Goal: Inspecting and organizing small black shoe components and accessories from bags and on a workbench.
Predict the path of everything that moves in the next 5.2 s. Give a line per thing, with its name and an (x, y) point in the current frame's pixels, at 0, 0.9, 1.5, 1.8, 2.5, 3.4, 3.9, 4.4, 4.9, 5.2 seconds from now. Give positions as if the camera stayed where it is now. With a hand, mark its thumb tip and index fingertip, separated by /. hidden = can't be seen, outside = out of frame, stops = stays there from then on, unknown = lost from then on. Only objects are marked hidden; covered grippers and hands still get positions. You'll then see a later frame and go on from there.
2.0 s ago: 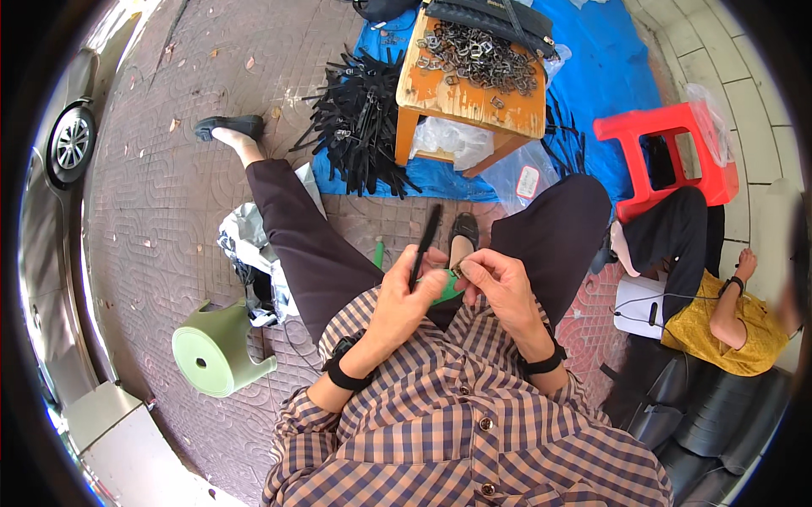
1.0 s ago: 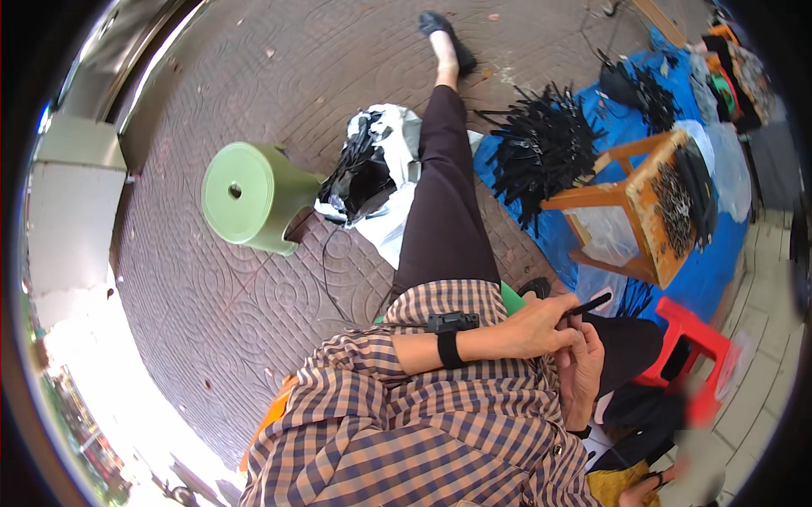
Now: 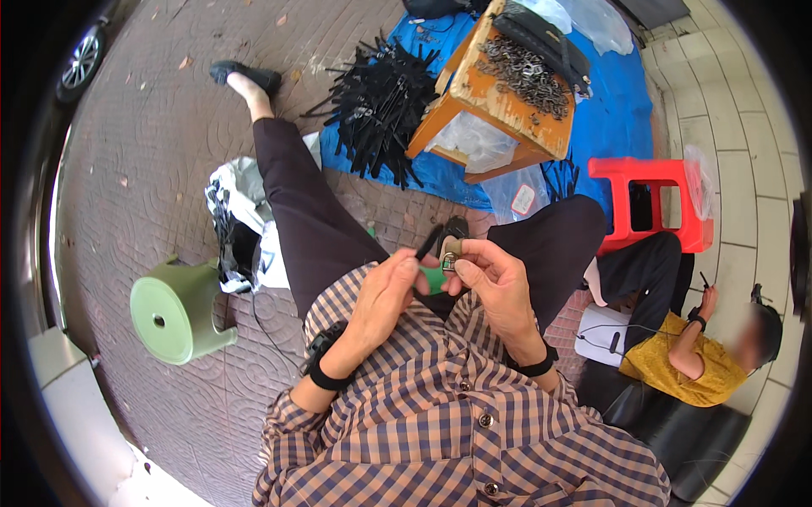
black shoe strap: (426, 246) (450, 284) (449, 295) (448, 299) (441, 283) (423, 294) (433, 340) (449, 316) (452, 309) (453, 305)
small metal buckle: (449, 262) (481, 282) (466, 292) (460, 294) (452, 278) (434, 293) (451, 332) (462, 311) (470, 279) (468, 283)
left hand: (418, 266)/(430, 265) (433, 285)/(441, 278) (439, 289)/(447, 286) (440, 294)/(449, 285) (428, 288)/(446, 271) (445, 298)/(436, 283) (448, 342)/(442, 326) (458, 327)/(447, 311) (465, 314)/(444, 307) (455, 316)/(437, 309)
right hand: (458, 265)/(451, 247) (491, 280)/(485, 278) (473, 283)/(459, 283) (466, 286)/(455, 284) (467, 272)/(450, 263) (453, 297)/(444, 270) (468, 320)/(464, 294) (474, 294)/(465, 277) (467, 293)/(464, 268) (462, 289)/(470, 253)

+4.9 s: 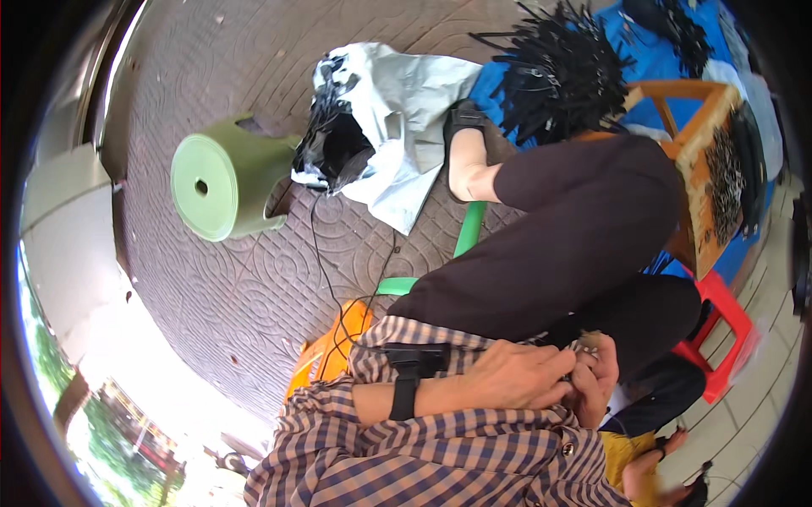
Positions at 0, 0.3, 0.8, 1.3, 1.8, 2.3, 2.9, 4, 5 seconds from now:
black shoe strap: (557, 370) (562, 369) (572, 368) (564, 392) (576, 407) (585, 383) (581, 379) (580, 379) (575, 381)
small metal buckle: (585, 349) (583, 355) (580, 368) (571, 391) (580, 398) (573, 387) (568, 382) stops
left hand: (566, 384)/(556, 369) (560, 384)/(551, 370) (563, 377)/(568, 358) (557, 393)/(568, 384) (579, 391)/(572, 378) (569, 388)/(574, 376) (570, 380)/(571, 374) (567, 383)/(567, 379) (564, 379)/(572, 370)
right hand: (577, 363)/(585, 332) (580, 363)/(598, 324) (606, 373)/(603, 339) (593, 389)/(603, 359) (601, 406)/(616, 379) (590, 386)/(603, 367) (589, 383)/(598, 367) (590, 384)/(596, 367) (586, 388)/(592, 374)

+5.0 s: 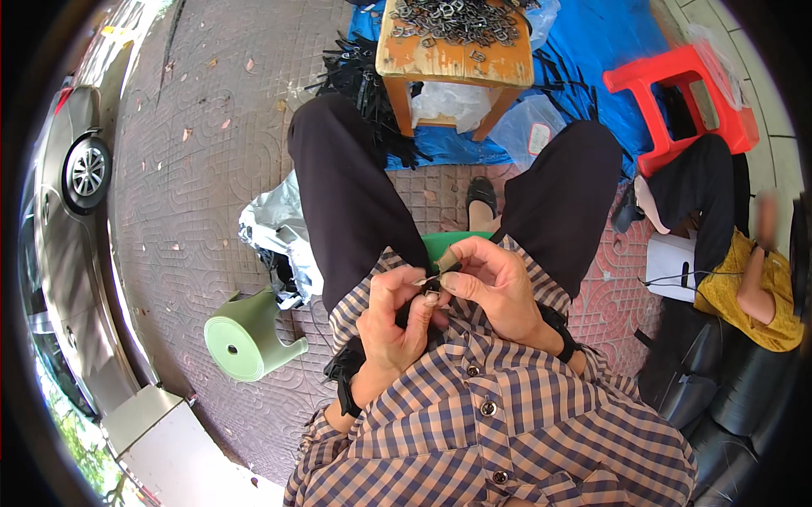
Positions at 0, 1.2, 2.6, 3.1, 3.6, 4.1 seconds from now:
black shoe strap: (431, 284) (429, 283) hidden (450, 249) (472, 253) (465, 245)
small metal buckle: (430, 294) (419, 298) hidden (458, 243) (463, 260) (455, 258)
left hand: (428, 290)/(418, 278) (418, 295)/(412, 291) (467, 232)/(471, 236) (452, 272)/(431, 247) (449, 275)/(442, 259) (447, 269)/(452, 273)
right hand: (448, 280)/(442, 265) (443, 277)/(437, 264) (492, 214)/(484, 203) (469, 236)/(440, 232) (479, 240)/(455, 245) (478, 245)/(457, 248)

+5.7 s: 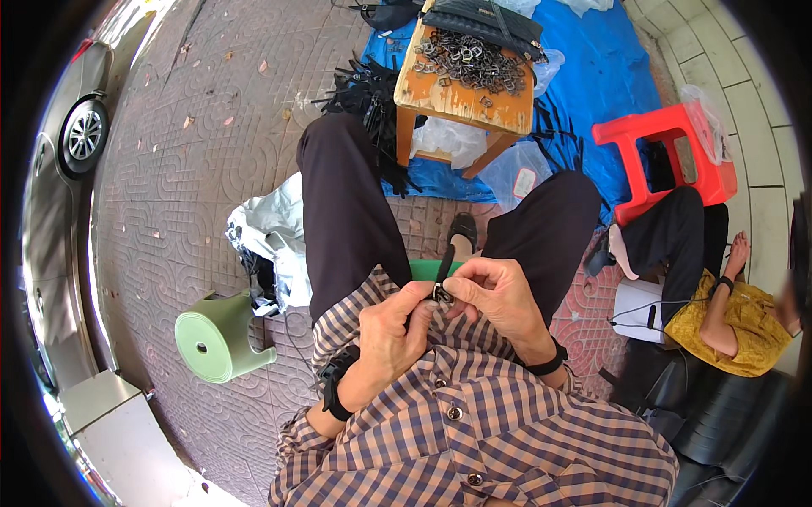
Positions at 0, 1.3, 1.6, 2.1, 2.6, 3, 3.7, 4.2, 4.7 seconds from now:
black shoe strap: (444, 270) (454, 273) (453, 282) (442, 281) (445, 296) (445, 297) (444, 289) (444, 282) (436, 282)
small metal buckle: (440, 294) (444, 292) (438, 299) (438, 300) (439, 301) (439, 302) (447, 286) (453, 274) (436, 281)
left hand: (430, 301)/(436, 285) (440, 304)/(443, 283) (446, 307)/(440, 286) (435, 300)/(437, 289) (448, 305)/(447, 283) (436, 306)/(444, 306) (447, 310)/(442, 316) (435, 295)/(446, 297) (426, 295)/(435, 299)
right hand: (446, 282)/(445, 290) (451, 290)/(446, 295) (450, 295)/(444, 300) (447, 285)/(450, 304) (455, 280)/(453, 257) (455, 287)/(457, 252) (447, 290)/(443, 268) (463, 254)/(459, 232) (445, 256)/(443, 239)

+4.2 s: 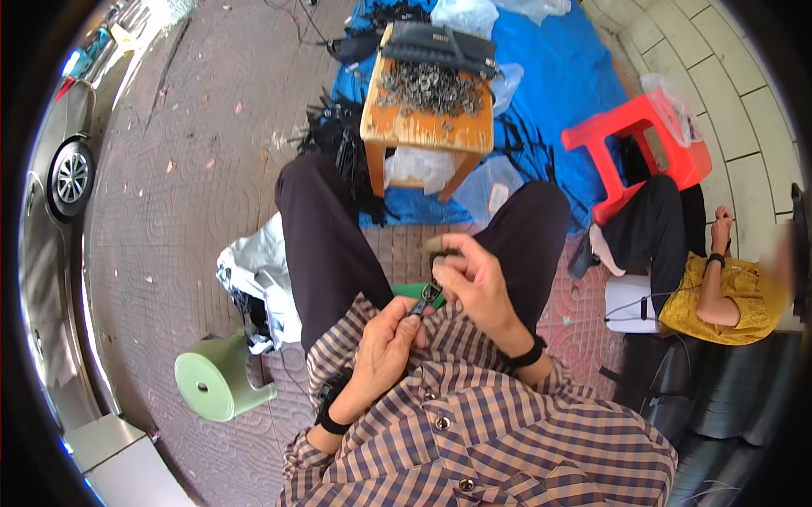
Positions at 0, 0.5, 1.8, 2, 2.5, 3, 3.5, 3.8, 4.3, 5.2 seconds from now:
small metal buckle: (430, 293) (415, 301) hidden hidden hidden hidden hidden hidden hidden hidden
white plastic bag with black lining: (260, 281) (260, 281) (260, 281) (260, 281) (257, 291) (291, 279) (319, 252) (343, 232) (345, 234) (288, 253)
left hand: (415, 314)/(427, 315) (407, 315)/(416, 319) (313, 235)/(313, 225) (276, 295)/(255, 287) (306, 298)/(299, 292) (314, 291)/(320, 281) (315, 252)/(310, 246) (360, 222)/(350, 220) (353, 234)/(353, 231) (262, 263)/(263, 263)
right hand: (437, 273)/(431, 253) (422, 277)/(418, 261) (421, 252)/(420, 254) (353, 239)/(357, 234) (284, 276)/(287, 249) (311, 237)/(312, 231) (324, 217)/(322, 217) (331, 213)/(331, 211) (327, 208)/(327, 209) (315, 238)/(319, 220)

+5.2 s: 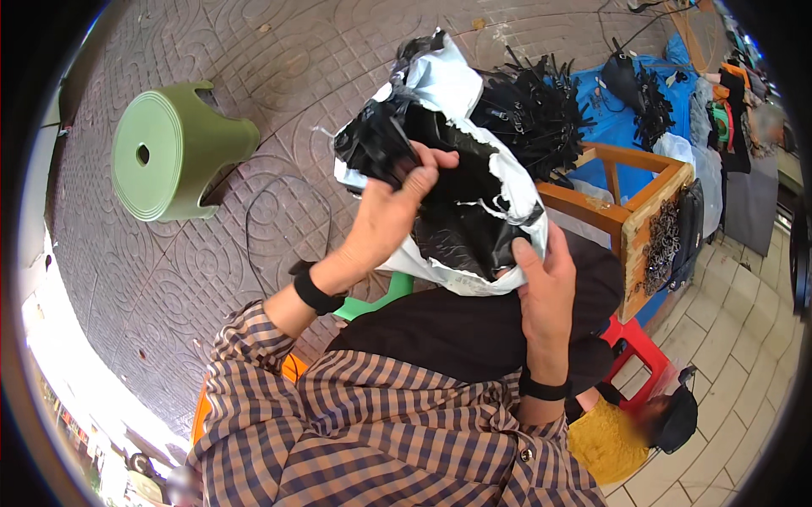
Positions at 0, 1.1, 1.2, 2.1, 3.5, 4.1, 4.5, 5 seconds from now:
white plastic bag with black lining: (444, 171) (412, 175) (412, 175) (411, 180) (416, 176) (416, 183) (418, 183) (412, 177)
bunch of black straps: (391, 146) (497, 226) (516, 222) (486, 225) (562, 231) (564, 229) stops
left hand: (438, 170)/(437, 170) (518, 268)/(503, 225) (506, 262)/(497, 223) (454, 279)/(461, 265) (394, 180)/(393, 169) (390, 182)/(390, 174) (392, 174)/(385, 165) (392, 194)/(391, 178)
right hand: (521, 241)/(527, 215) (479, 261)/(490, 235) (484, 255)/(492, 234) (480, 264)/(501, 244) (507, 246)/(520, 241) stops

